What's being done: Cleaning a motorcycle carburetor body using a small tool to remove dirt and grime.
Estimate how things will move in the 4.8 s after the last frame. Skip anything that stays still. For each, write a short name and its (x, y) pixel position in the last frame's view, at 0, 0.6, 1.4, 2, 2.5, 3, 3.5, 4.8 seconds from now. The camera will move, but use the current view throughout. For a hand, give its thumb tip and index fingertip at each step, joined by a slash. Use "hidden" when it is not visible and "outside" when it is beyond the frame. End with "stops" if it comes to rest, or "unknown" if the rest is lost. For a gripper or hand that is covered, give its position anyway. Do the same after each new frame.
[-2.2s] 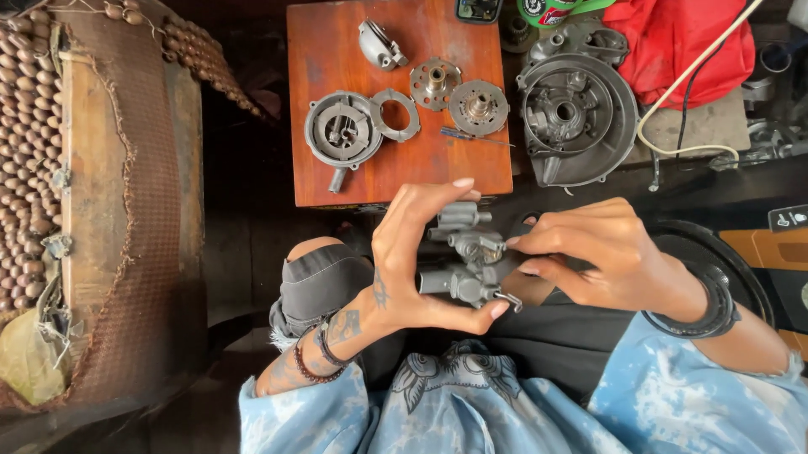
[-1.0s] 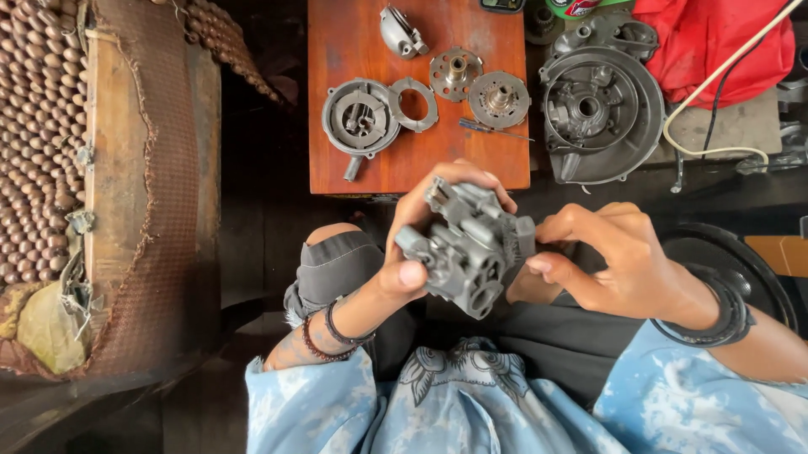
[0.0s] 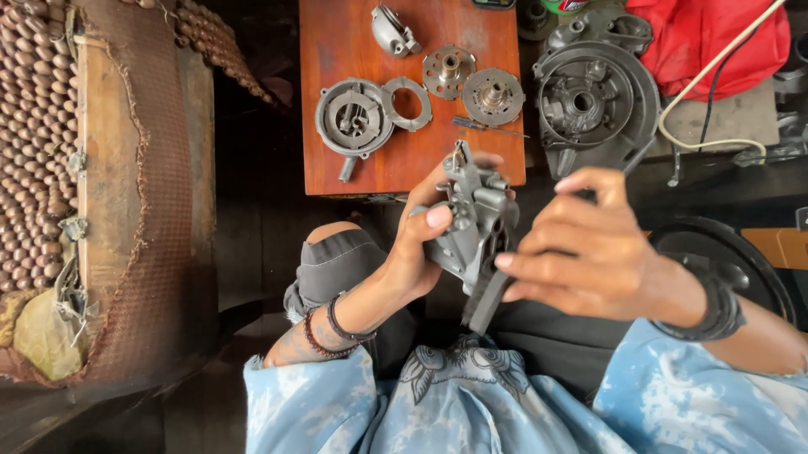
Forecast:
gray metal carburetor body: (472, 224) (459, 233) (440, 216) (437, 219) (442, 230) (452, 232) stops
small dark cleaning brush: (508, 271) (503, 276) (521, 250) (507, 278) (516, 255) (485, 296) (485, 295) (503, 286)
left hand: (448, 212)/(495, 167) (434, 224)/(481, 164) (392, 195)/(447, 148) (382, 203)/(442, 148) (392, 236)/(456, 169) (412, 270)/(459, 172) (423, 276)/(465, 176) (427, 270)/(472, 168)
right hand: (508, 275)/(510, 252) (504, 290)/(505, 259) (518, 272)/(531, 248) (512, 288)/(522, 260) (518, 257)/(530, 238) (496, 294)/(505, 272) (494, 288)/(502, 266) (509, 281)/(517, 261)

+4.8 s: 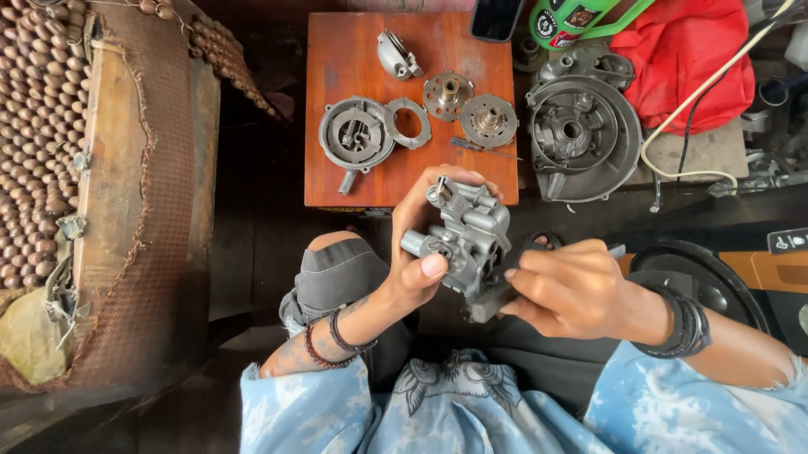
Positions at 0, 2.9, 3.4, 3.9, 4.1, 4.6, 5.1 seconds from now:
gray metal carburetor body: (465, 237) (491, 212) (493, 204) (565, 164) (559, 156) (559, 198) (555, 223)
small dark cleaning brush: (502, 294) (525, 179) (528, 167) (575, 251) (567, 246) (656, 146) (671, 178)
right hand: (509, 289)/(516, 271) (491, 245)/(492, 173) (492, 237)/(495, 160) (567, 192)/(569, 130) (559, 174)/(565, 124) (551, 250)/(569, 138) (590, 272)/(600, 167)

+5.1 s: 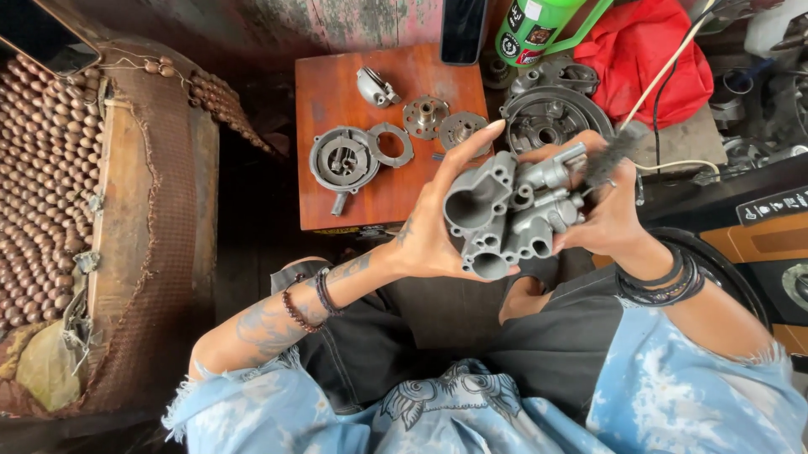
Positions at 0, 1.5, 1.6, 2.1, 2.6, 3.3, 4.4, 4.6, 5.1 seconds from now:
gray metal carburetor body: (508, 212) (468, 153) (469, 155) (470, 182) (462, 207) (478, 215) (459, 184) stops
small dark cleaning brush: (606, 161) (552, 172) (546, 182) (539, 186) (524, 203) (619, 201) (541, 209) (518, 229) (535, 218)
left hand: (511, 267)/(487, 118) (490, 219)/(467, 98) (489, 217)/(470, 109) (488, 236)/(476, 153) (472, 255)/(464, 175) (481, 272)/(472, 176) (470, 247)/(440, 137) (470, 243)/(436, 131) (461, 244)/(428, 133)
right hand: (550, 255)/(547, 161) (564, 171)/(575, 160) (560, 175)/(568, 169) (566, 172)/(565, 180) (532, 208)/(543, 212) (624, 214)/(628, 172) (535, 222)/(554, 210) (523, 235)/(540, 224) (533, 230)/(556, 217)

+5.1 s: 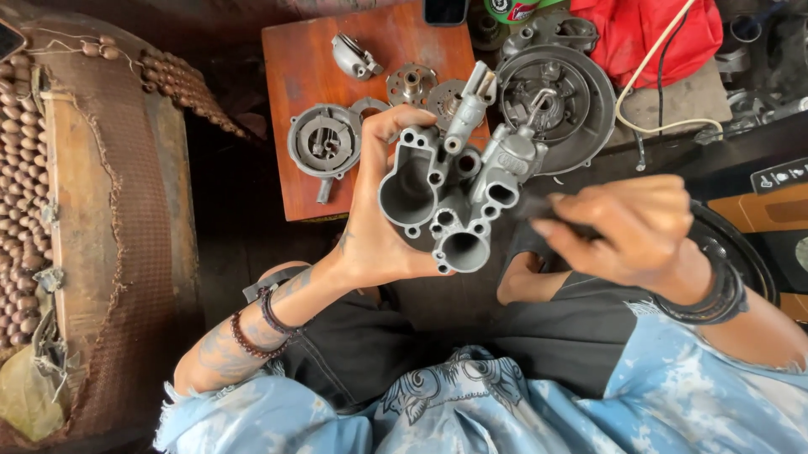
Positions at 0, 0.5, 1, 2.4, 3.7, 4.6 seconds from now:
gray metal carburetor body: (461, 187) (461, 188) (466, 184) (457, 167) (477, 167) (470, 158)
small dark cleaning brush: (543, 211) (533, 226) (543, 214) (525, 222) (516, 237) (511, 225)
left hand: (465, 255)/(420, 124) (472, 255)/(424, 130) (485, 263)/(432, 124) (438, 260)/(424, 108) (423, 158)/(459, 112) (458, 155)/(455, 128)
right hand: (541, 225)/(566, 208) (539, 237)/(554, 220) (548, 222)/(559, 207) (519, 241)/(540, 229) (522, 251)/(532, 230) (525, 224)/(529, 214)

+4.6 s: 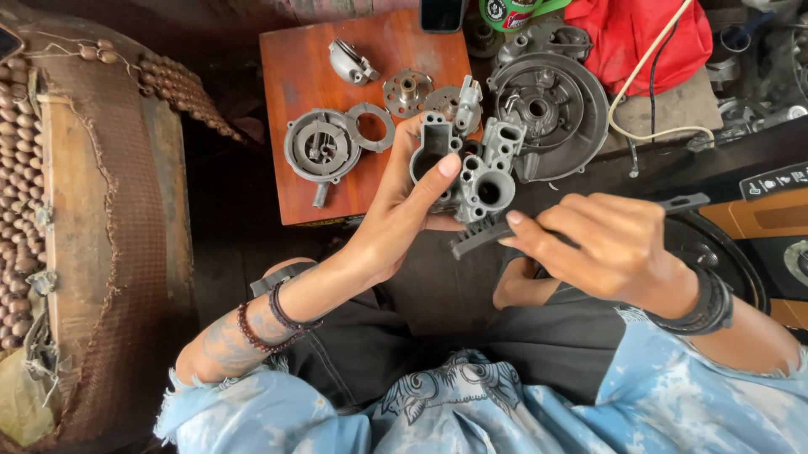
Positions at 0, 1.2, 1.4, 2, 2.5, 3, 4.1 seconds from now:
gray metal carburetor body: (465, 161) (398, 208) (388, 209) (386, 215) (390, 213) (357, 206) (386, 225)
small dark cleaning brush: (505, 228) (523, 147) (466, 197) (444, 220) (463, 196) (453, 199) (454, 198)
left hand: (453, 158)/(450, 131) (391, 234)/(422, 180) (377, 214)/(411, 186) (396, 236)/(410, 201) (398, 236)/(408, 201) (340, 216)/(372, 182) (423, 258)/(392, 201)
right hand: (519, 227)/(523, 217) (497, 214)/(514, 126) (488, 194)/(488, 182) (445, 210)/(463, 204) (453, 196)/(470, 200) (464, 210)/(474, 203) (464, 195)/(473, 189)

